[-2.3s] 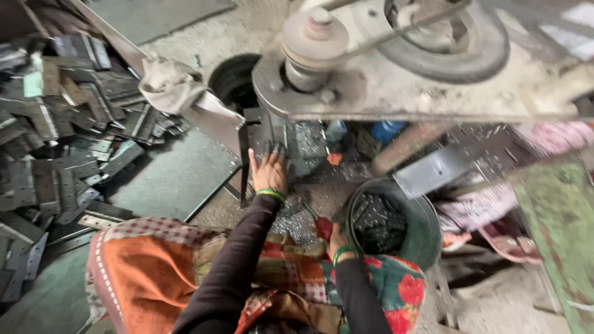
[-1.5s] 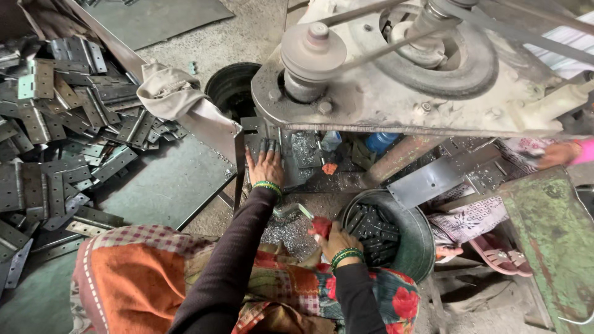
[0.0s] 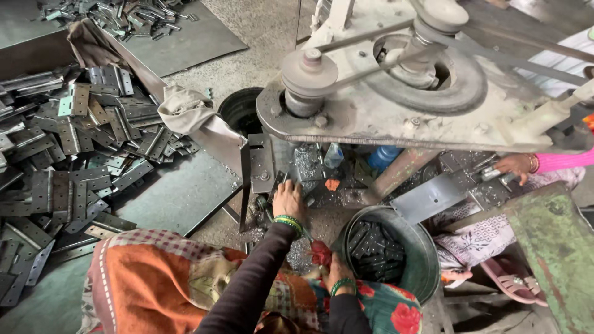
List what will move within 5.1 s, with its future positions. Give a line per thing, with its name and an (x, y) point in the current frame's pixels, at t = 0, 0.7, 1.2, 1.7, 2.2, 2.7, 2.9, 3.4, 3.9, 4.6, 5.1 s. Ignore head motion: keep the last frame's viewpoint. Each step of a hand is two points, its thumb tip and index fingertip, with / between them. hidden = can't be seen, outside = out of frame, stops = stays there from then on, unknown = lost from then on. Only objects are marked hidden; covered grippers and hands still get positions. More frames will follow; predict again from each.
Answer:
steel hinge: (283, 181) (285, 170) (285, 174) (283, 174) (284, 170) (284, 168) (283, 166) (283, 164) (282, 157) (280, 152) hidden
left hand: (306, 198)/(295, 183) (287, 185)/(284, 172) (285, 197)/(282, 178) (279, 194)/(280, 181) (279, 192)/(281, 175) (279, 191)/(281, 173) (280, 192)/(281, 177) (278, 190)/(282, 169) (280, 185)/(280, 167) (285, 180)/(285, 163) (238, 205)/(242, 191)

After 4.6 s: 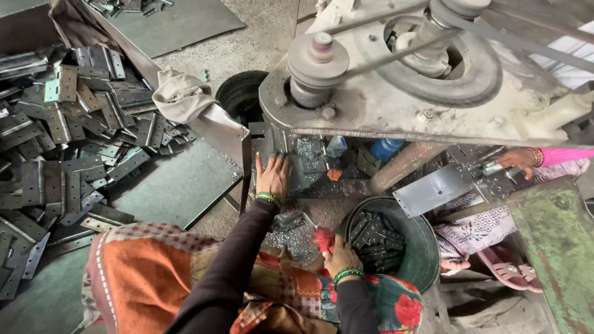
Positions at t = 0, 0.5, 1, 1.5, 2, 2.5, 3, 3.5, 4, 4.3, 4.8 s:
brass-tinted steel hinge: (107, 219) (107, 219) (119, 201) (143, 196) (208, 194) (211, 193) (219, 190) (229, 187) (289, 177) (289, 174) (286, 162)
left hand: (287, 171)/(287, 152) (239, 196)/(243, 181) (132, 204)/(115, 205) (147, 202)/(143, 189) (202, 202)/(203, 197) (213, 205)/(216, 185) (231, 210)/(224, 181) (227, 200)/(233, 181) (291, 210)/(295, 181) (296, 189)/(283, 171) (290, 179)/(283, 162)
right hand: (327, 255)/(337, 240) (324, 253)/(334, 234) (322, 250)/(333, 227) (322, 255)/(334, 236) (323, 255)/(335, 237) (324, 255)/(336, 237) (324, 255)/(335, 239) (322, 255)/(334, 238) (324, 257)/(335, 238) (323, 253)/(338, 237) (323, 257)/(335, 243)

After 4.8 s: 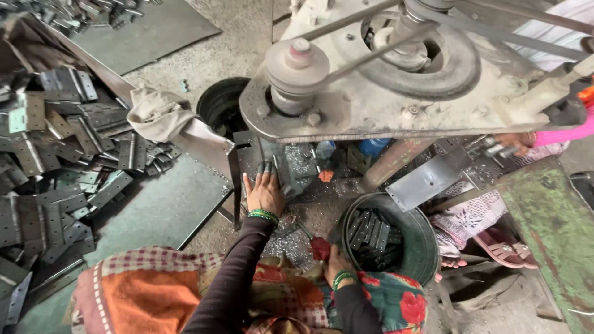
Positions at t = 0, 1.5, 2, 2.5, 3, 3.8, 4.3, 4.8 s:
crank lever with red cloth-wrapped grip: (317, 245) (318, 245) (311, 238) (315, 246) (317, 249) (317, 245) (317, 230) (319, 235)
brass-tinted steel hinge: (276, 171) (271, 156) (276, 169) (285, 190) (285, 180) (287, 180) (275, 174) (276, 172)
left hand: (282, 188)/(273, 171) (273, 160)/(270, 149) (286, 181)/(272, 165) (274, 202)/(277, 189) (283, 188)/(276, 166) (274, 196)/(275, 176) stops
right hand: (323, 262)/(333, 246) (325, 264)/(335, 246) (317, 255)/(330, 238) (321, 270)/(330, 248) (325, 260)/(329, 247) (325, 267)/(332, 248) (322, 247)/(337, 233) (322, 255)/(337, 241)

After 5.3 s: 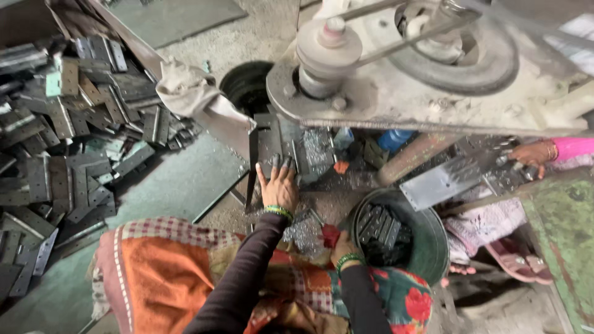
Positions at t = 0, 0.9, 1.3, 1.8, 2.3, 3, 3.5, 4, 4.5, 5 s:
crank lever with red cloth-wrapped grip: (328, 232) (327, 234) (330, 222) (329, 231) (328, 234) (331, 235) (328, 234) (328, 234) (332, 220) (331, 223)
brass-tinted steel hinge: (294, 157) (291, 144) (290, 139) (289, 135) hidden hidden hidden hidden hidden hidden
dark steel hinge: (156, 125) (156, 125) (156, 125) (156, 125) (156, 125) (160, 127) (197, 174) (289, 172) (295, 163) (293, 158)
left hand: (290, 181)/(290, 166) (287, 170)/(289, 148) (288, 167)/(288, 149) (289, 166)/(289, 149) (268, 182)/(266, 169) (157, 138)/(158, 127) (188, 178)/(191, 169) (280, 195)/(286, 177) (292, 176)/(291, 161) (291, 174)/(289, 163)

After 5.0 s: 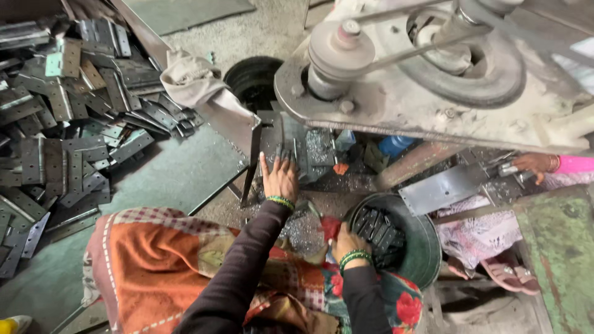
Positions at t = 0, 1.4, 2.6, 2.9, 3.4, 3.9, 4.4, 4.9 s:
crank lever with red cloth-wrapped grip: (328, 224) (322, 233) (321, 237) (324, 228) (320, 234) (321, 234) (324, 231) (326, 224)
dark steel hinge: (294, 156) (295, 145) (290, 139) (296, 160) (303, 178) (301, 164) (294, 157) (294, 156)
left hand: (291, 172)/(290, 161) (291, 168)/(291, 153) (289, 150)/(290, 136) (299, 172)/(293, 147) (291, 178)/(299, 170) (300, 185)/(300, 166) (299, 174)/(290, 153) (295, 176)/(290, 158)
right hand: (332, 244)/(344, 233) (321, 250)/(336, 236) (319, 251)/(334, 235) (329, 248)/(340, 233) (322, 252)/(335, 230) (325, 254)/(336, 230) (324, 244)/(340, 233) (325, 240)/(342, 229)

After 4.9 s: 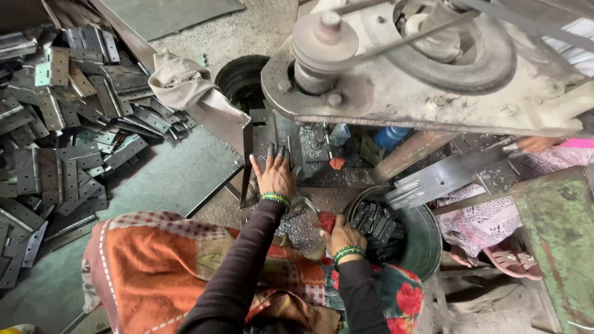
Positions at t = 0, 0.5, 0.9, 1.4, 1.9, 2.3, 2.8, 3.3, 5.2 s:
dark steel hinge: (289, 152) (290, 147) (289, 142) (287, 136) (287, 136) (286, 130) (285, 128) (284, 127) hidden
left hand: (291, 172)/(285, 154) (287, 168)/(286, 157) (286, 168)/(285, 153) (287, 163)/(284, 146) (284, 167)/(283, 147) (285, 158)/(285, 141) (286, 158)/(284, 137) (285, 165)/(286, 145) (84, 211)/(72, 200)
right hand: (324, 234)/(341, 223) (326, 237)/(341, 224) (324, 244)/(337, 224) (323, 248)/(336, 228) (328, 245)/(335, 228) (327, 236)/(341, 223) (328, 239)/(341, 224) (325, 246)/(336, 226) unknown

